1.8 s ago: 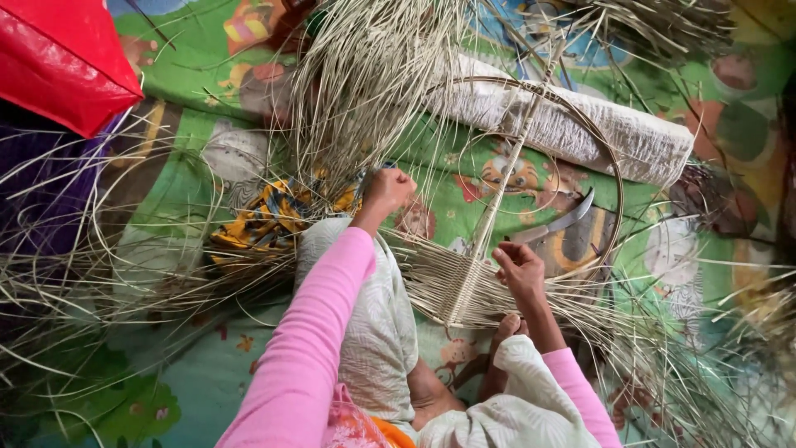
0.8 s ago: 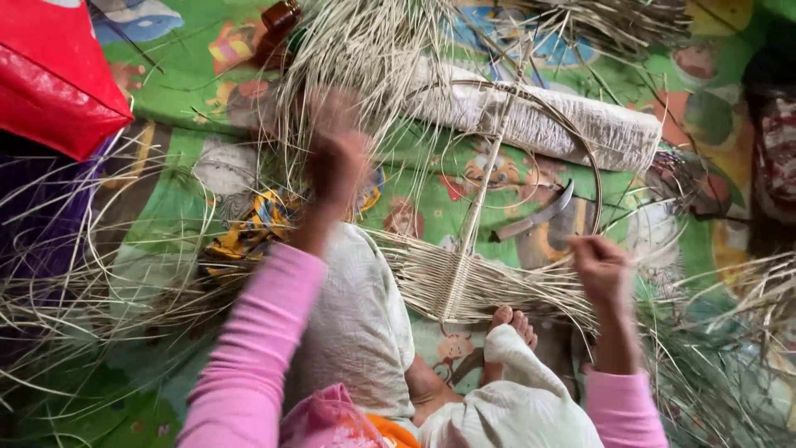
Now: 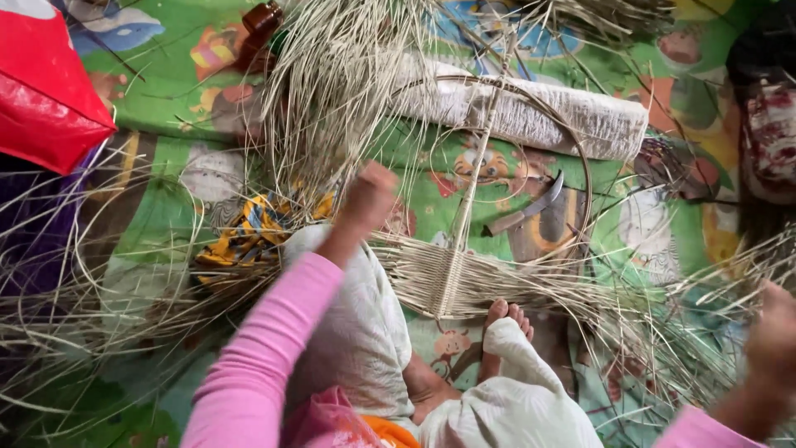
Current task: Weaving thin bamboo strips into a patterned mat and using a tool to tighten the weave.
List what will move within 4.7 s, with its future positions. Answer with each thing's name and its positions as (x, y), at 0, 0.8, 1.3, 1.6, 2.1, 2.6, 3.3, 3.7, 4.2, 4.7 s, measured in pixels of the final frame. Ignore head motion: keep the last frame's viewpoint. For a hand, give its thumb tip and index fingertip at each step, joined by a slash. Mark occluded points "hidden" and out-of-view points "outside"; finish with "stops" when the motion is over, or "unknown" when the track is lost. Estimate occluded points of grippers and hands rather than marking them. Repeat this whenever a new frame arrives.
thin bamboo strip: (560, 236) (519, 268) (529, 229) (542, 252) (546, 273) (491, 243) (463, 248) (465, 245) stops
left hand: (388, 183)/(391, 187) (467, 219)/(467, 220) (376, 161)/(377, 169) (349, 163)/(350, 169) (327, 171)/(328, 166) (480, 224)/(480, 227) (453, 228)/(444, 227) (456, 230)/(449, 229) stops
right hand: (779, 320)/(766, 310) (525, 285)/(520, 284) (767, 345)/(771, 335) unknown

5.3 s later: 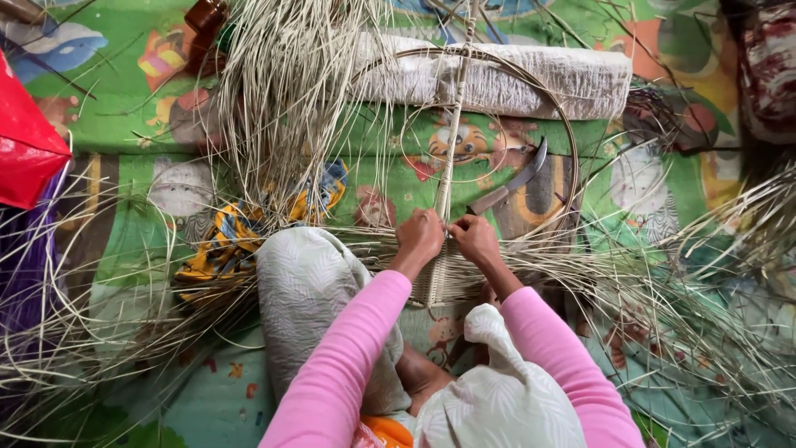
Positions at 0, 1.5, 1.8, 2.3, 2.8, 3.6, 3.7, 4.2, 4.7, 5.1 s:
left hand: (442, 226)/(434, 227) (431, 226)/(436, 225) (427, 218)/(430, 225) (388, 211)/(388, 215) (433, 217)/(432, 209) (441, 232)/(429, 222) (439, 232)/(428, 222) (392, 228)/(398, 221) (386, 224)/(392, 217) (390, 219)/(389, 205)
right hand: (447, 229)/(450, 229) (442, 226)/(447, 228) (440, 226)/(444, 228) (455, 231)/(459, 233) (464, 233)/(466, 233) (456, 236)/(459, 240) (457, 236)/(461, 241) (463, 237)/(466, 241) (468, 236)/(470, 241) (471, 229)/(476, 225)

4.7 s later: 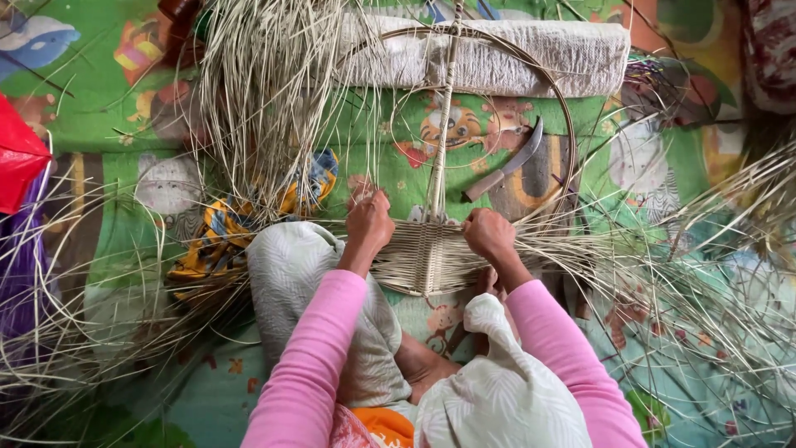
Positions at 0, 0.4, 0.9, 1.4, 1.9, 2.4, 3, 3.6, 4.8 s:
thin bamboo strip: hidden hidden hidden (369, 150) (368, 178) (373, 184) (450, 234) (419, 242) (478, 220)
left hand: (380, 215)/(387, 208) (385, 210)/(383, 195) (425, 227)/(417, 209) (381, 200)/(379, 183) (359, 180)/(362, 178) (375, 189)/(375, 188) (444, 245)/(454, 239) (428, 252)/(429, 251) (380, 239)/(389, 230)
right hand: (465, 225)/(466, 230) (468, 217)/(473, 213) (443, 233)/(448, 204) (449, 224)/(457, 205) (451, 220)/(458, 208) (444, 218)/(447, 210) (444, 238)/(443, 241) (440, 244)/(424, 231) (569, 218)/(563, 227)

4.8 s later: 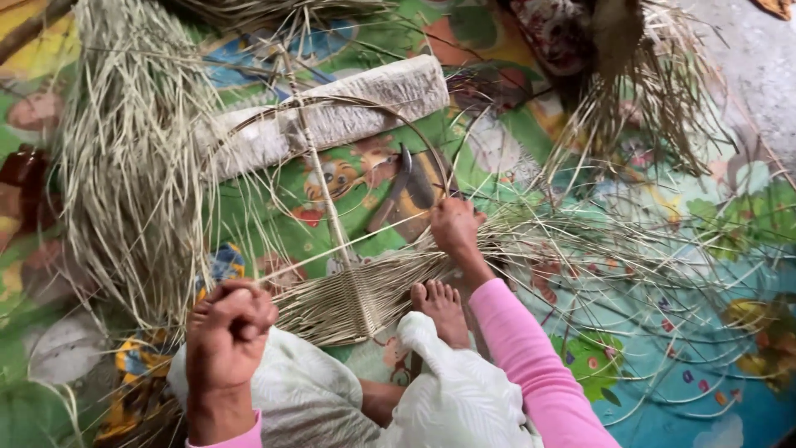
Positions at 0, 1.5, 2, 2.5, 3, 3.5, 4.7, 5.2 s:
thin bamboo strip: (348, 244) (348, 221) (355, 243) (385, 217) (357, 239) (375, 214) (356, 258) (355, 256)
left hand: (248, 303)/(248, 291) (234, 269)/(234, 278) (346, 250)/(342, 249) (250, 257)/(250, 259) (353, 249)/(353, 248) (313, 251)/(311, 253) (345, 249)/(338, 253) (344, 249)/(340, 253)
right hand: (435, 207)/(437, 215) (477, 168)/(474, 172) (381, 225)/(379, 230) (546, 152)/(538, 160) (376, 224)/(369, 223) (450, 173)/(461, 170) (363, 258)/(361, 256) (361, 258)/(360, 258)

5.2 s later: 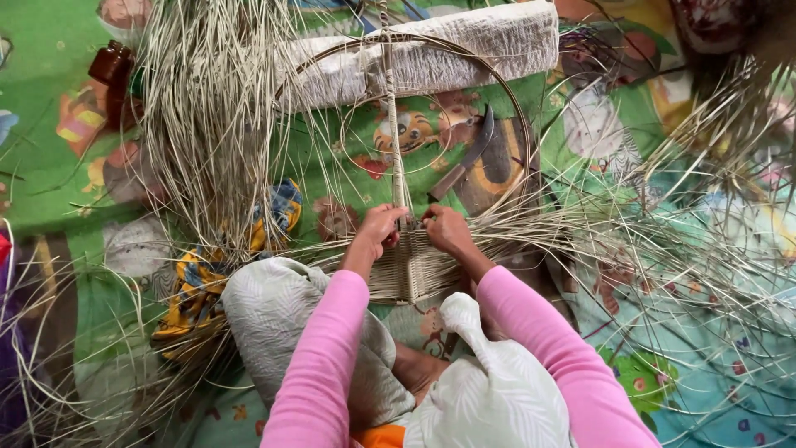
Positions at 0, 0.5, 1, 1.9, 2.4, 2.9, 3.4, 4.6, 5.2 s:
thin bamboo strip: (415, 219) (407, 222) (406, 222) (408, 225) (406, 224) (403, 222) (404, 224) (406, 219) (311, 223)
left hand: (406, 209)/(400, 212) (396, 218)/(395, 211) (398, 220)/(395, 211) (394, 216)/(393, 210) (397, 222)/(394, 221) (394, 224)/(394, 224) (386, 218)/(387, 221) (388, 217)/(396, 214) (99, 236)/(102, 225)

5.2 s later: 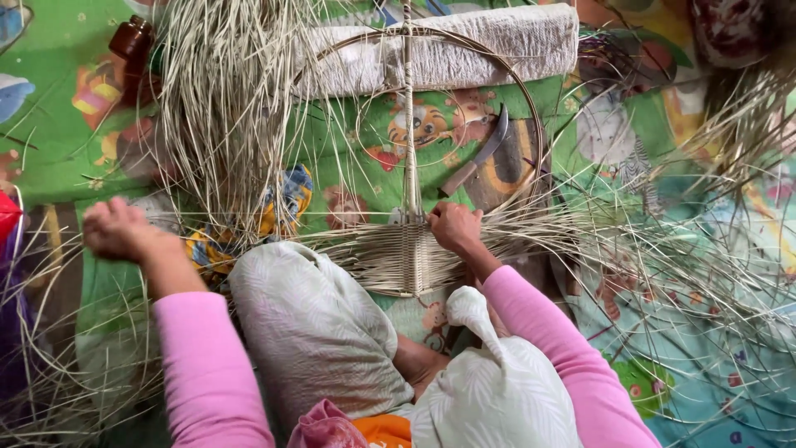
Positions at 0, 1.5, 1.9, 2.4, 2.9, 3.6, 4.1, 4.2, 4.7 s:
thin bamboo strip: (323, 213) (414, 218) (407, 220) (405, 225) (407, 225) (408, 223) (407, 221) hidden hidden
left hand: (110, 210)/(113, 199) (387, 214)/(389, 214) (355, 216)/(356, 205) (189, 252)/(188, 259) (140, 278)/(152, 274) (64, 339)/(46, 342) (117, 286)/(76, 267) (151, 259)/(115, 240) (271, 211)/(257, 190)
right hand: (429, 212)/(435, 223) (428, 216)/(435, 222) (434, 217)/(440, 222) (434, 220)/(442, 228) (456, 217)/(464, 227) (456, 219)/(463, 224) (460, 216)/(466, 221) stops

